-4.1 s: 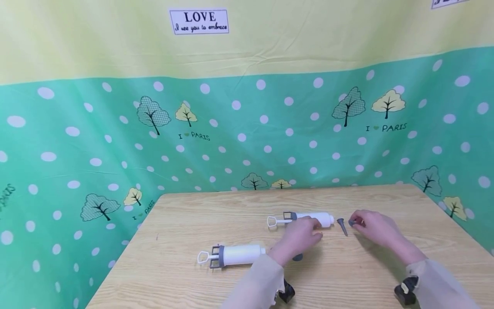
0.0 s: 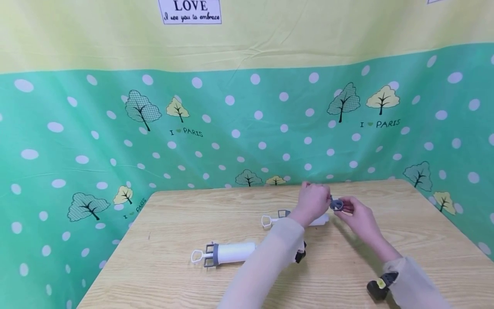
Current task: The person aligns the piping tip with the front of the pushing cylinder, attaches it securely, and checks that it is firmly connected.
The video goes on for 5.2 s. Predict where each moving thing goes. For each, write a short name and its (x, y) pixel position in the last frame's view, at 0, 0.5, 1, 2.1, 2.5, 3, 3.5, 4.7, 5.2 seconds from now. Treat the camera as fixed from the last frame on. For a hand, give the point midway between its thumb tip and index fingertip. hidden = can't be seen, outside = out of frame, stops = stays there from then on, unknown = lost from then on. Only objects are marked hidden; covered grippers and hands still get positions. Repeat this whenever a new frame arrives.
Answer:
white piping cylinder with plunger: (297, 217) (297, 217) (297, 217) (298, 218) (298, 213) (297, 205) (297, 203) stops
left hand: (327, 201) (327, 202) (330, 205) (310, 220) (311, 217) (311, 207) stops

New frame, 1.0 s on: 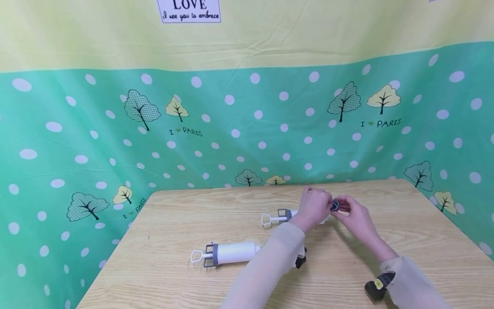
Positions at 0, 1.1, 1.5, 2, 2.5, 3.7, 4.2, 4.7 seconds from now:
white piping cylinder with plunger: (297, 216) (298, 218) (298, 214) (297, 205) (297, 203) stops
left hand: (330, 205) (310, 220) (311, 217) (312, 207) (313, 205) stops

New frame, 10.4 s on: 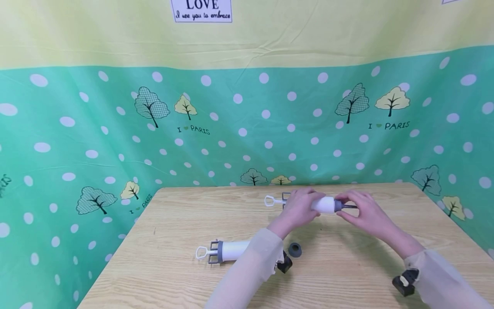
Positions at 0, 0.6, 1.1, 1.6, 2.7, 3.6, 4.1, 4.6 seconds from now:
white piping cylinder with plunger: (302, 203) (304, 204) (302, 204) (303, 205) (304, 217) stops
long gray piping tip: (350, 206) (351, 208) (350, 206) (350, 209) (346, 216) (345, 221) hidden hidden
gray screw-on collar ring: (338, 205) (340, 206) (339, 205) (339, 208) (337, 216) (336, 220) stops
left hand: (322, 206) (324, 207) (322, 206) (322, 207) (322, 219) (320, 223) (306, 213) (283, 232)
right hand: (337, 208) (338, 205) (337, 208) (336, 210) (335, 218) (334, 222) (333, 217) (317, 224)

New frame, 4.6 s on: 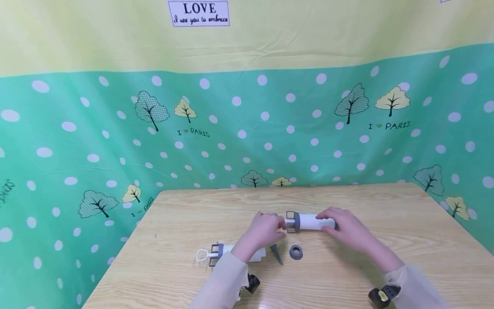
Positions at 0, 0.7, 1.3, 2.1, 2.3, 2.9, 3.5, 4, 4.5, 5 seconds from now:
long gray piping tip: (276, 254) (276, 254) (278, 256) (280, 245) (279, 238) (283, 230) (287, 230) (289, 232) (289, 236) (287, 242)
gray screw-on collar ring: (296, 251) (296, 251) (295, 251) (293, 241) (292, 239) (287, 236) (289, 231) (289, 232) (285, 234) (282, 241)
left hand: (283, 234) (274, 249) (273, 252) (274, 239) (273, 232) (276, 228) (284, 235) (284, 235) (271, 237) (261, 245)
right hand: (318, 226) (296, 251) (292, 255) (293, 246) (289, 242) (284, 240) (284, 235) (282, 236) (282, 237) (281, 243)

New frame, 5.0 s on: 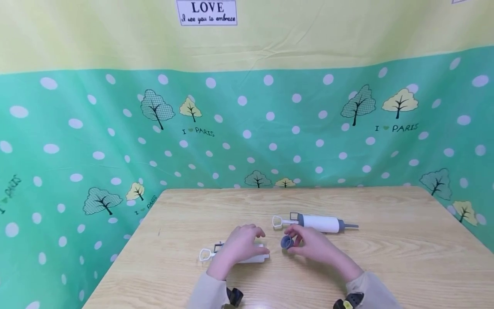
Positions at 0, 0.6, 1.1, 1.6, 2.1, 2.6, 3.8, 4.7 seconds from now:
white piping cylinder with plunger: (235, 253) (236, 252) (237, 244) (241, 240) stops
gray screw-on collar ring: (286, 242) (283, 246) (280, 244) (278, 240) stops
left hand: (265, 246) (257, 258) (259, 248) (264, 244) stops
right hand: (285, 244) (280, 251) (277, 247) (273, 243) stops

